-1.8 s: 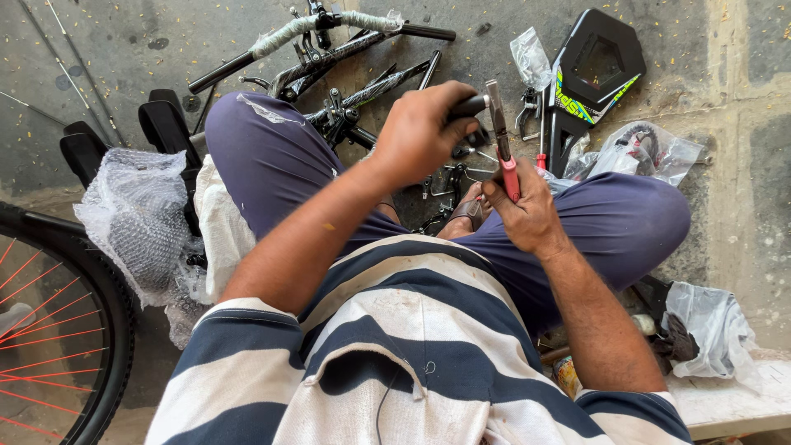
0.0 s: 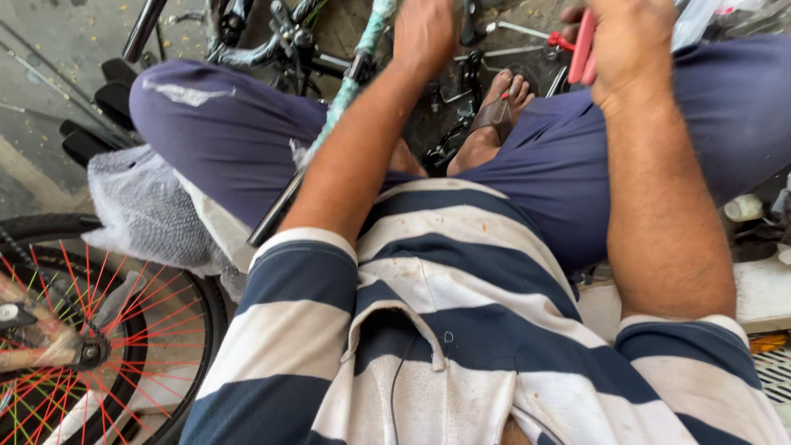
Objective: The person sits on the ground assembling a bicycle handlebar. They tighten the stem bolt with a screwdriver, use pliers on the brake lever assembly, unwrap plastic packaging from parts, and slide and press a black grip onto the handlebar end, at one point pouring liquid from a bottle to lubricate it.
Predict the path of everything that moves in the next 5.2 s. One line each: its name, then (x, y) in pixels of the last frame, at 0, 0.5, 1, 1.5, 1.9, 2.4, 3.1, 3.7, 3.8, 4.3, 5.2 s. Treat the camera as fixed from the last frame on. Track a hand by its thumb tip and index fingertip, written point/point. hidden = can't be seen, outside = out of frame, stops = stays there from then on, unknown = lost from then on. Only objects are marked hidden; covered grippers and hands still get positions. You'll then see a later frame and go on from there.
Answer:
red-handled pliers: (583, 43) outside outside outside outside outside outside (510, 14) (509, 16) (519, 15) outside
black brake lever: hidden (459, 73) (489, 20) (491, 24) (486, 29) outside outside outside outside outside outside
left hand: (467, 21)/(465, 15) (464, 85)/(465, 75) (510, 6)/outside (508, 19)/outside (499, 29)/(499, 8) outside outside outside outside outside outside
right hand: outside outside outside outside (545, 3)/(550, 10) (525, 24)/outside (522, 41)/(527, 36) (508, 69)/(516, 55) (507, 72)/(512, 57) (509, 67)/(514, 70) (556, 15)/(561, 4)

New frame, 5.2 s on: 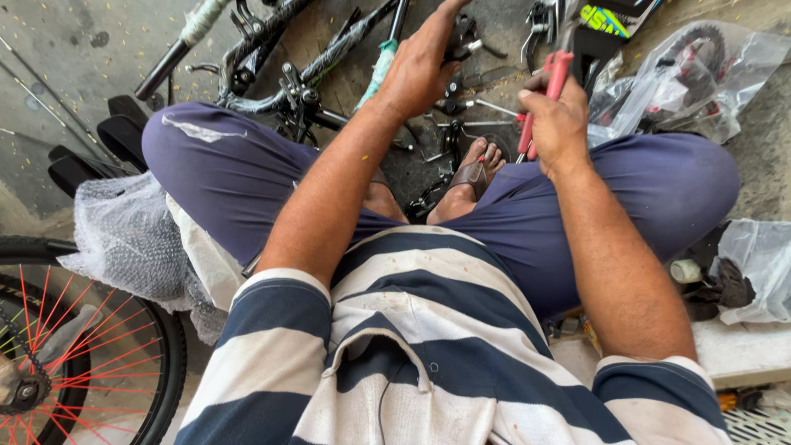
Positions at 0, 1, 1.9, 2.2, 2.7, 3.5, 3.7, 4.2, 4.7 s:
red-handled pliers: (560, 64) (530, 71) (551, 43) (556, 57) (535, 70) (514, 84) (485, 113) (494, 101) (503, 89)
black handlebar with teal wrapping: (368, 99) (368, 99) (368, 99) (368, 99) (368, 99) (368, 99) (368, 99) (357, 119) (348, 137)
black brake lever: hidden (448, 98) (481, 51) (445, 88) hidden hidden hidden hidden hidden
black brake lever: hidden hidden hidden hidden (450, 94) (448, 24) (447, 40) (498, 80) (584, 66)
left hand: (458, 68)/outside (409, 102)/(410, 87) (478, 65)/(490, 37) (427, 92)/(436, 74) (456, 122)/(460, 93) (469, 26)/(460, 16) (452, 2)/(462, 8) (447, 92)/(434, 60) (317, 249)/(304, 208)
right hand: (517, 99)/(521, 91) (509, 110)/(514, 109) (521, 73)/(520, 73) (524, 78)/(526, 82) (508, 90)/(511, 97) (499, 106)/(514, 117) (493, 102)/(512, 94) (492, 104)/(494, 88) (570, 73)/(567, 67)

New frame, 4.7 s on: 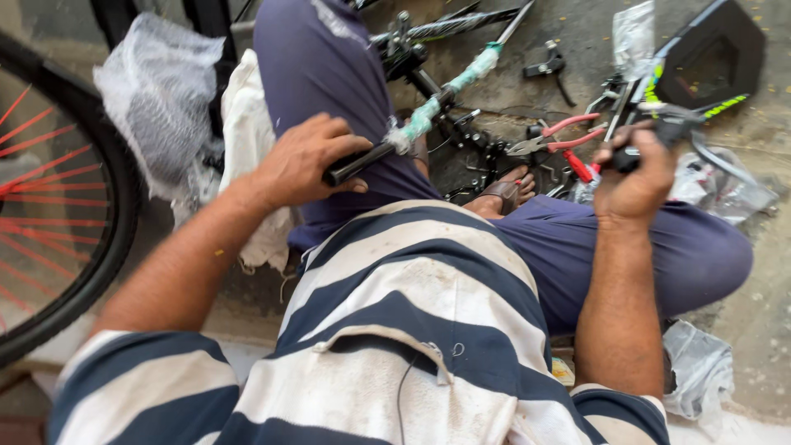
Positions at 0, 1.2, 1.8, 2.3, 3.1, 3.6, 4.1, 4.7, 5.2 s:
black handlebar with teal wrapping: (442, 99) (662, 8) outside outside hidden hidden outside outside outside
black brake lever: (661, 133) (709, 159) (704, 78) hidden hidden hidden hidden hidden hidden
black brake lever: hidden hidden hidden hidden hidden (469, 151) (609, 42) outside outside
left hand: (359, 190)/(367, 146) (678, 43)/(669, 6) (631, 23)/outside outside unknown
right hand: (648, 134)/(645, 129) (766, 166)/(683, 153) (697, 66)/(670, 83) (484, 136)/(497, 131) (510, 134)/(520, 125) (461, 159)/(466, 145) (594, 83)/(607, 17) (711, 57)/outside outside

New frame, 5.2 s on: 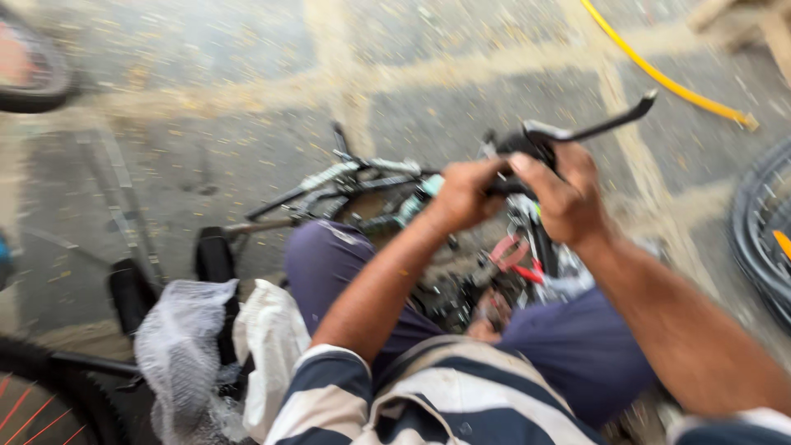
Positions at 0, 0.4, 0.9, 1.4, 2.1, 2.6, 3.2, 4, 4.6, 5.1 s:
black handlebar with teal wrapping: (451, 185) (430, 188) (430, 186) (389, 207) (347, 230) (334, 298) (370, 298) (385, 295) stops
black brake lever: (538, 142) (497, 156) (450, 172) (373, 201) (278, 237) (257, 339) (301, 311) (360, 308) stops
clear plastic grip bag: hidden hidden hidden hidden hidden (581, 384) (656, 296) (476, 258) (437, 291) (452, 290)
pair of black rubber grips: hidden hidden hidden hidden hidden (581, 384) (668, 291) (478, 256) (445, 295) (458, 297)
left hand: (502, 196)/(508, 166) (511, 189)/(512, 170) (449, 252)/(435, 225) (448, 152)/(432, 149) (218, 173)/(221, 176) (143, 279)/(149, 262) (256, 273)/(228, 269) (457, 299)/(474, 280) (434, 280)/(430, 288) (446, 295)/(429, 303)
right hand: (523, 161)/(514, 158) (483, 170)/(500, 157) (435, 170)/(437, 167) (351, 204)/(372, 168) (617, 368)/(626, 369) (569, 389)/(598, 394) (658, 311)/(672, 287) (486, 262)/(478, 245) (449, 300)/(452, 287) (475, 281)/(485, 289)

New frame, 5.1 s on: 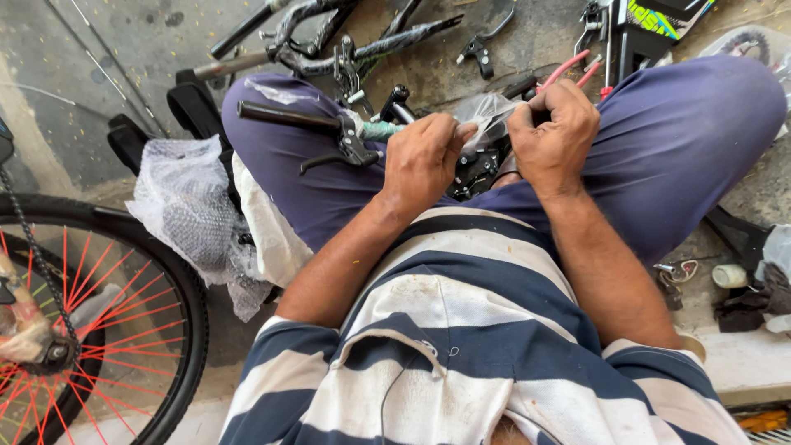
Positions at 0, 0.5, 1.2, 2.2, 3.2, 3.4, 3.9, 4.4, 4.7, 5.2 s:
clear plastic grip bag: (484, 120) (477, 115) (473, 139) (459, 124) (516, 183) (514, 192) (505, 176) (439, 164) (436, 187) (401, 167)
pair of black rubber grips: (492, 129) (478, 124) (467, 135) (600, 130) (538, 143) (496, 162) (533, 180) (638, 202) (564, 202) (571, 204)
pair of black grips in clear plastic: hidden hidden hidden hidden (741, 174) (741, 174) (741, 174) (741, 174) (741, 174) (747, 153)
left hand: (472, 128)/(447, 139) (476, 115)/(469, 121) (429, 96)/(433, 120) (415, 90)/(428, 109) (476, 141)/(491, 104) (509, 175)/(510, 146) (455, 137)/(464, 150) (419, 167)/(413, 162) (431, 192)/(440, 181) (404, 151)/(413, 146)
right hand: (523, 104)/(537, 116) (479, 121)/(485, 97) (485, 168)/(485, 108) (688, 134)/(702, 116) (551, 190)/(551, 177) (518, 203)/(522, 184) (564, 193)/(582, 176) (681, 172)/(702, 179) (600, 185)/(609, 197) (671, 176)/(681, 173)

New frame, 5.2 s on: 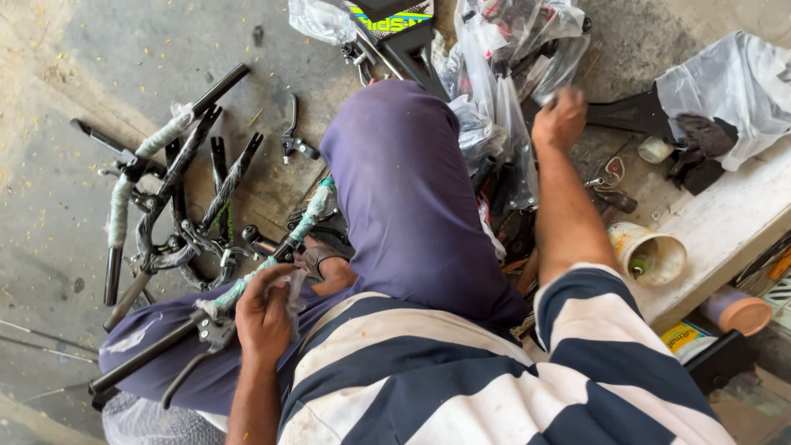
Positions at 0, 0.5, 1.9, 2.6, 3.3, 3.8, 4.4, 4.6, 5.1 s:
clear plastic grip bag: (289, 294) (326, 238) hidden hidden hidden hidden hidden hidden hidden
pair of black grips in clear plastic: (559, 72) (277, 198) outside outside outside outside outside outside outside
left hand: (281, 281)/(288, 268) (365, 240)/(302, 184) (285, 251)/(280, 239) (247, 246)/(265, 231) (262, 266)/(256, 231) (273, 238)/(282, 233) (333, 264)/(301, 217) (340, 282)/(299, 231) (327, 286)/(316, 243)
right hand: (551, 94)/(557, 86) (448, 102)/(452, 90) (305, 234)/(293, 225) (315, 199)/(327, 186) (356, 287)/(313, 234) (327, 296)/(309, 255) (332, 270)/(316, 204) (330, 263)/(308, 224) (358, 256)/(326, 240)

